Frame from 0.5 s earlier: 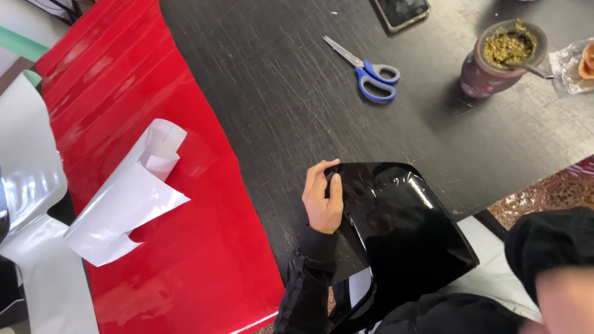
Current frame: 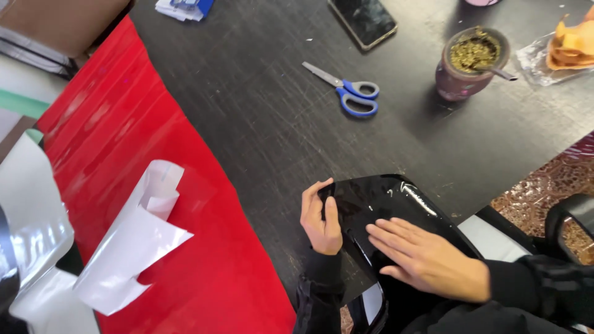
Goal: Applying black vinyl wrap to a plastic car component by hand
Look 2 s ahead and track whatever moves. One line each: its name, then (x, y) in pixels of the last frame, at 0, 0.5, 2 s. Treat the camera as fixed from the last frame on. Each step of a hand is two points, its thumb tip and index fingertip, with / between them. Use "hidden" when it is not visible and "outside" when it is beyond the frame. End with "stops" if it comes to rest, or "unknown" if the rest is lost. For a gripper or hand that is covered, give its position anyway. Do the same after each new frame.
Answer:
glossy black plastic car component: (397, 239) (400, 239) (378, 230)
right hand: (378, 271)/(368, 238) (373, 252)/(359, 232) (352, 231)/(342, 218)

